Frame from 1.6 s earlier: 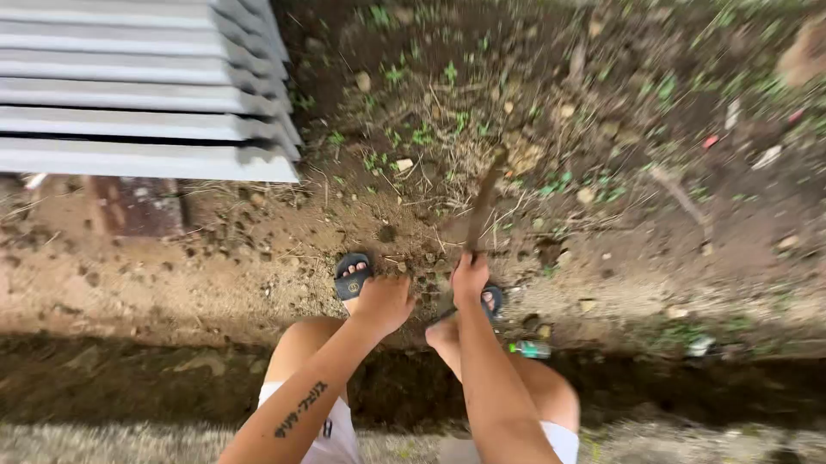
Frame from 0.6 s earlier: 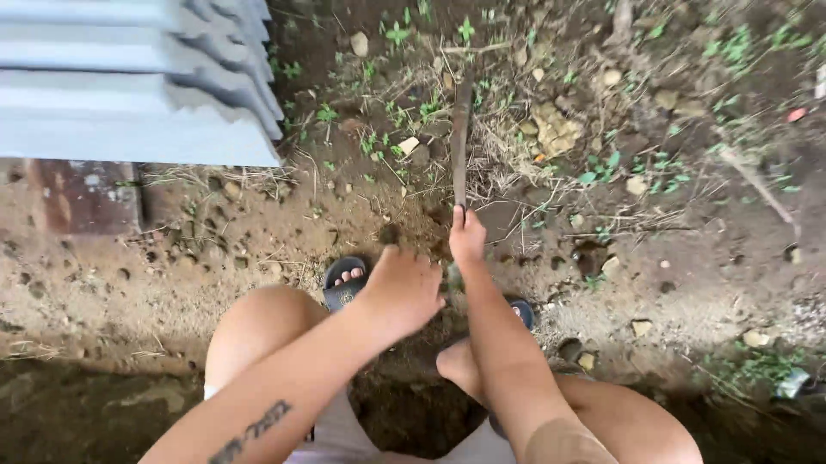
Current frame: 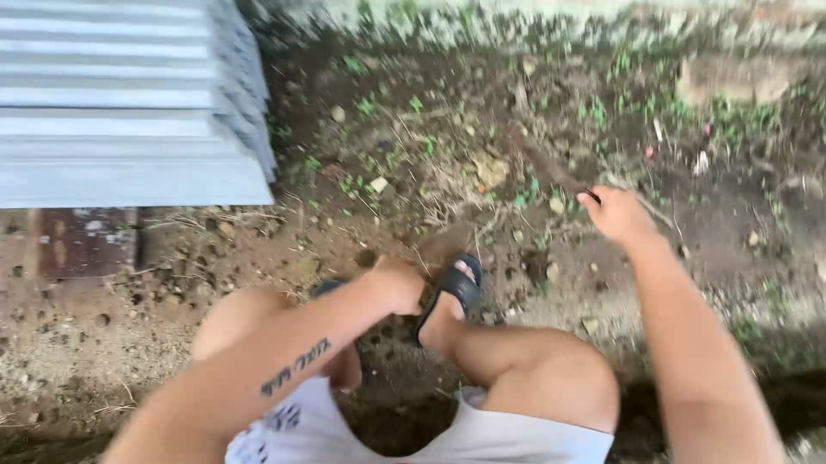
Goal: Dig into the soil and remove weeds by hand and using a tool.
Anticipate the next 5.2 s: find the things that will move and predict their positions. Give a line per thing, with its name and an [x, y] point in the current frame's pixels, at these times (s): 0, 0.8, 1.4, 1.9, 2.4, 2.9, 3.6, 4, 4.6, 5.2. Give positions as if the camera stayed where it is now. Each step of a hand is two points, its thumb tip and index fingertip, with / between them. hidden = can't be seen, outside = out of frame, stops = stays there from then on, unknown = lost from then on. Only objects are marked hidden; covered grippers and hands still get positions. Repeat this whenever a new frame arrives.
rusty machete with pale green handle: [563, 177] [515, 232] [536, 221] [529, 199] [503, 217] [544, 201] [527, 211] [537, 205] [554, 195] [554, 195]
large rough tan rock: [489, 170] [482, 225] [480, 199] hidden hidden hidden hidden hidden hidden hidden
left hand: [418, 301]/[410, 284] [484, 220]/[490, 184] [494, 181]/[485, 184] [470, 199]/[456, 179] [475, 240]/[463, 205] [500, 159]/[483, 165] [466, 210]/[473, 204] [534, 119]/[516, 85] [456, 211]/[444, 184] [441, 213]/[435, 186]
right hand: [581, 196]/[594, 204] [503, 271]/[500, 284] [520, 260]/[514, 269] [521, 236]/[520, 248] [502, 254]/[508, 264] [531, 239]/[526, 250] [519, 250]/[518, 264] [527, 243]/[524, 252] [497, 210]/[502, 203] [453, 196]/[465, 175]

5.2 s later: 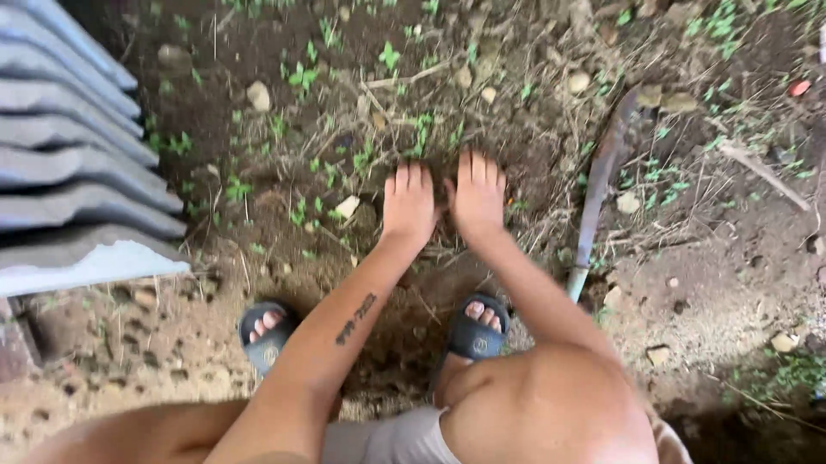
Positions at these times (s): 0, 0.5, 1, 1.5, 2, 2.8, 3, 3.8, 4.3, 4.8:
dark round mossy stone: hidden [542, 92] [483, 101] [494, 121] [576, 92] hidden hidden hidden hidden hidden
left hand: [433, 208]/[421, 168] [429, 207]/[408, 161] [407, 213]/[398, 186] [407, 240]/[402, 199] [396, 237]/[391, 210] [404, 248]/[392, 229] [421, 249]/[410, 226] [436, 205]/[399, 185] [440, 239]/[427, 195] [460, 230]/[452, 232]
right hand: [446, 185]/[464, 152] [537, 104]/[536, 100] [458, 115]/[492, 86] [480, 140]/[507, 106] [575, 54]/[607, 45] [424, 174]/[407, 153] [447, 212]/[441, 202] [464, 204]/[491, 168] [454, 252]/[466, 218] [464, 255]/[460, 220]

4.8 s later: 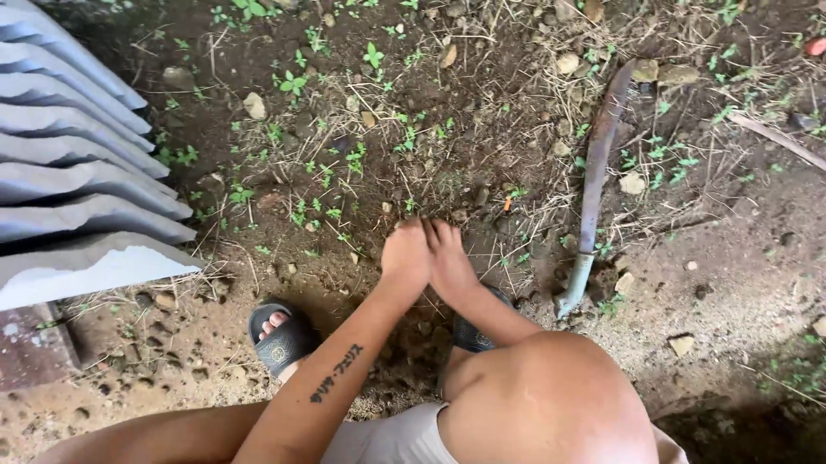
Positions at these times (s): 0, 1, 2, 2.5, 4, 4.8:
left hand: [424, 234]/[418, 236] [423, 245]/[399, 211] [422, 152]/[423, 148] [404, 196]/[406, 195] [451, 303]/[453, 295] [477, 276]/[477, 270]
right hand: [431, 258]/[425, 223] [440, 220]/[454, 188] [556, 102]/[575, 68] [384, 294]/[384, 259] [478, 274]/[482, 259] [478, 279]/[479, 262]

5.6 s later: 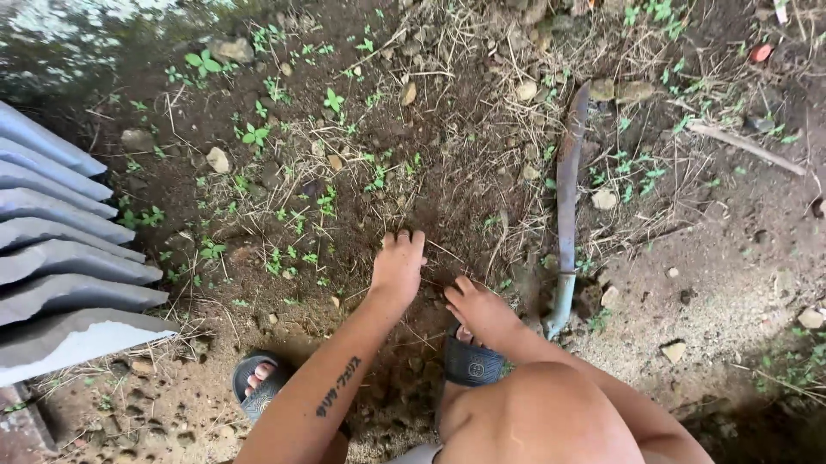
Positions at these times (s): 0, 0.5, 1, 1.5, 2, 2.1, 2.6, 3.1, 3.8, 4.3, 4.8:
rusty machete with pale green handle: [565, 213] [565, 213] [548, 226] [555, 237] [426, 199] [399, 207] [466, 175] [432, 198] [446, 185] [396, 221] [397, 226]
left hand: [421, 260]/[414, 240] [421, 123]/[414, 102] [502, 62]/[477, 21] [344, 109]/[335, 100] [339, 153]/[304, 128] [335, 163]/[302, 141] [337, 165]/[317, 154] [344, 168]/[315, 156] [345, 173]/[305, 154] [339, 157]/[303, 141] [377, 131]/[380, 96]
right hand: [448, 308]/[452, 293] [597, 191]/[608, 197] [528, 274]/[558, 273] [553, 281]/[571, 278] [457, 227]/[464, 234] [443, 231]/[456, 239] [501, 211]/[505, 228] [487, 216]/[482, 228] [495, 206]/[495, 232] [450, 233]/[460, 254] [447, 245]/[448, 257]

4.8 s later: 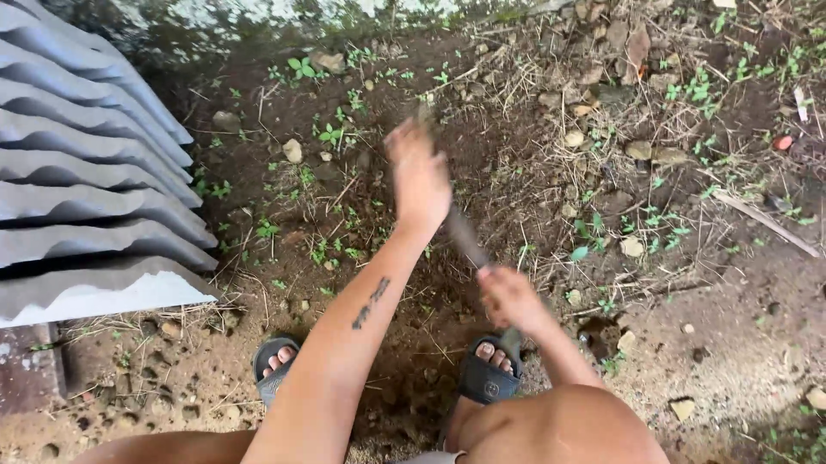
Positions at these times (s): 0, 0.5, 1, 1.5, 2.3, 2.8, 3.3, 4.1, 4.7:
rusty machete with pale green handle: [466, 241] [451, 289] [513, 246] [554, 205] [459, 207] [484, 210] [507, 203] [417, 247] [565, 196]
left hand: [427, 167]/[433, 137] [370, 179]/[368, 174] [370, 203]/[360, 193] [365, 220]/[350, 204] [364, 222]/[355, 211] [375, 221]/[366, 206] [383, 223]/[379, 211] [334, 226]/[314, 222] [354, 234]/[329, 216]
right hand: [481, 273]/[481, 285] [487, 334]/[488, 318] [533, 286]/[545, 287] [569, 237]/[580, 246] [509, 247]/[509, 241] [515, 252]/[518, 247] [526, 236]/[539, 249] [446, 266]/[461, 265] [565, 240]/[575, 244]

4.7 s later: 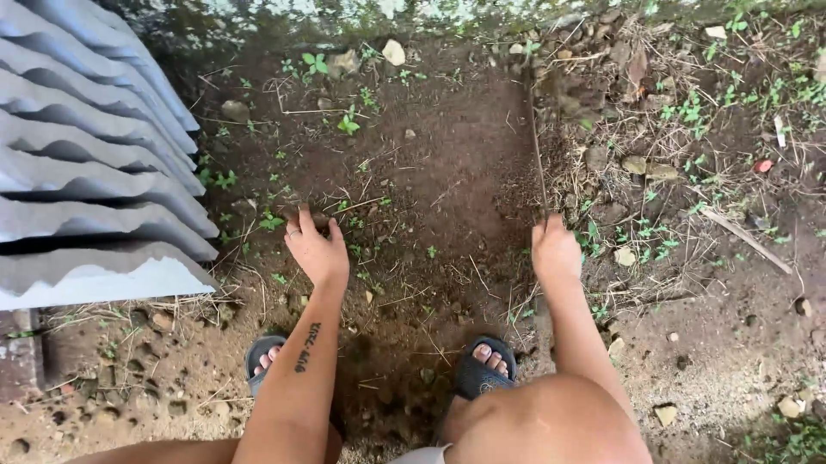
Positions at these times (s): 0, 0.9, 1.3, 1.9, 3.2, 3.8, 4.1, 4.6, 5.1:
rusty machete with pale green handle: [541, 180] [515, 287] [570, 196] [443, 259] [507, 230] [568, 168] [481, 174] [515, 124] [511, 166]
orange-brown stone: hidden [341, 207] [376, 194] [593, 50] stops
left hand: [332, 223]/[304, 204] [347, 208]/[318, 193] [380, 197]/[353, 180] [275, 145]/[286, 145] [332, 157]/[288, 154] [331, 173]/[306, 156] [338, 173]/[297, 159] [334, 167]/[289, 168] [366, 149]/[349, 143]
right hand: [542, 224]/[551, 227] [543, 318]/[549, 306] [581, 232]/[593, 239] [493, 283]/[494, 268] [547, 259]/[548, 252] [578, 204]/[590, 211] [505, 202]/[514, 196] [540, 171]/[552, 173] [528, 207]/[537, 208]

